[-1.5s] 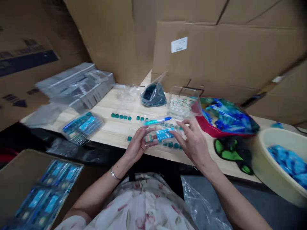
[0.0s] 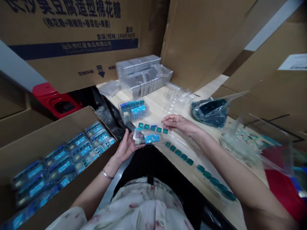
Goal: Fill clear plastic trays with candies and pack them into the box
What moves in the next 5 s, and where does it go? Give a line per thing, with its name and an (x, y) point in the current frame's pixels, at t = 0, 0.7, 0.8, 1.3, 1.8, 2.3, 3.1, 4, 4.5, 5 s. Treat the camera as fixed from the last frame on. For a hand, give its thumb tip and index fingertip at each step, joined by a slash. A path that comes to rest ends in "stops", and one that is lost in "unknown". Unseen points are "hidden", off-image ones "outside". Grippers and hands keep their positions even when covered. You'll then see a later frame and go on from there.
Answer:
clear plastic tray: (149, 137) (146, 140) (146, 139) (135, 108) (131, 110) (133, 105) stops
blue and teal plastic fork: (145, 129) (142, 129) (142, 128) (131, 97) (130, 101) (133, 99) (133, 99) hidden hidden hidden
blue sachet: (152, 138) (149, 139) (149, 140) (138, 108) (135, 109) (139, 107) (139, 107) hidden hidden hidden
clear lid with five green squares: (153, 130) (144, 133) (144, 133) (133, 102) (131, 105) (135, 102) (135, 102) hidden hidden hidden
clear plastic tray: hidden hidden hidden hidden hidden (178, 103) (239, 117) (228, 117) stops
left hand: (130, 130)/(141, 132) (135, 136)/(137, 134) (134, 137)/(136, 134) (119, 99)/(118, 95) unknown
right hand: (165, 123)/(163, 122) (154, 129)/(156, 123) (154, 130)/(154, 124) (144, 96)/(142, 97) (140, 99)/(139, 96) (175, 115)/(173, 115) (291, 148)/(280, 144) (251, 145)/(247, 141) (239, 135)/(233, 132) (240, 136)/(235, 133)

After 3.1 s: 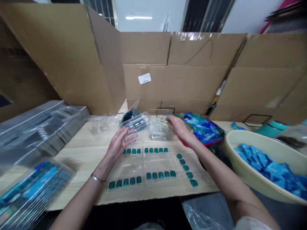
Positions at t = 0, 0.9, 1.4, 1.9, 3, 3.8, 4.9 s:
right hand: (166, 123)/(164, 123) (163, 128)/(161, 127) (157, 126)/(153, 126) (157, 126)/(154, 126) (155, 123)/(152, 123) (153, 121)/(151, 121) (154, 124)/(152, 121)

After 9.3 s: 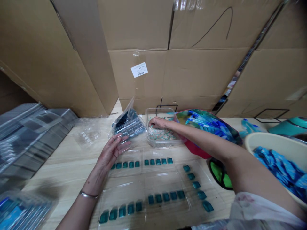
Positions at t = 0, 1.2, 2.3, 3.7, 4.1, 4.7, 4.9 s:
clear plastic tray: (131, 130) (131, 131) (130, 131) (145, 152) (152, 165) (151, 166) (148, 154)
small white and green candy packet: hidden hidden hidden (135, 156) (142, 166) (136, 163) (134, 162)
left hand: (122, 139)/(122, 135) (122, 139)/(122, 135) (122, 139)/(122, 135) (136, 146)/(140, 145) (141, 154)/(145, 149) (140, 152)/(146, 150) (133, 152)/(137, 149)
right hand: (154, 126)/(150, 127) (152, 123)/(150, 122) (154, 125)/(150, 124) (137, 156)/(135, 159) (140, 165)/(139, 172) (141, 166)/(139, 163) (152, 132)/(150, 130)

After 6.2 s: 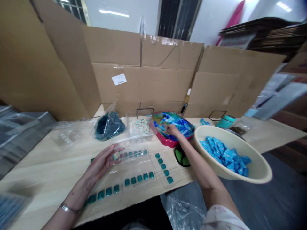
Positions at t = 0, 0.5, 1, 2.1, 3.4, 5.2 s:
clear lid with five green squares: (102, 191) (102, 191) (102, 191) (102, 191) outside (40, 206)
clear plastic tray: (131, 152) (141, 159) (142, 161) (130, 166) outside (48, 210)
small white and green candy packet: (117, 156) (128, 162) (130, 166) (116, 179) outside hidden
blue and teal plastic fork: (162, 128) (137, 145) (141, 148) (125, 154) outside (23, 218)
blue sachet: hidden hidden hidden (137, 164) (67, 224) (54, 210)
left hand: (116, 148)/(119, 144) (128, 153)/(132, 149) (132, 158)/(135, 153) (110, 169)/(116, 163) outside unknown
right hand: (165, 132)/(166, 132) (146, 147)/(146, 143) (218, 158)/(213, 155) (141, 159)/(142, 157) (37, 229)/(46, 220) (146, 123)/(141, 121)

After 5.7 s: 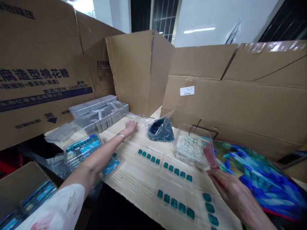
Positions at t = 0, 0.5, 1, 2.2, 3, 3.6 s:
clear plastic tray: (134, 121) (135, 123) (159, 126) (164, 135) (163, 131) (165, 137)
clear tub of small candy packets: (193, 147) (193, 147) (193, 147) (192, 145) (194, 140) (192, 143)
left hand: (141, 126)/(139, 123) (147, 125)/(147, 122) (143, 141)/(150, 136) (157, 140)/(155, 134) (155, 137)/(153, 132) (157, 139)/(156, 134)
right hand: (210, 178)/(204, 174) (208, 184)/(202, 181) (191, 150)/(194, 138) (209, 138)/(207, 133) (213, 136)/(212, 128) (211, 137)/(212, 131)

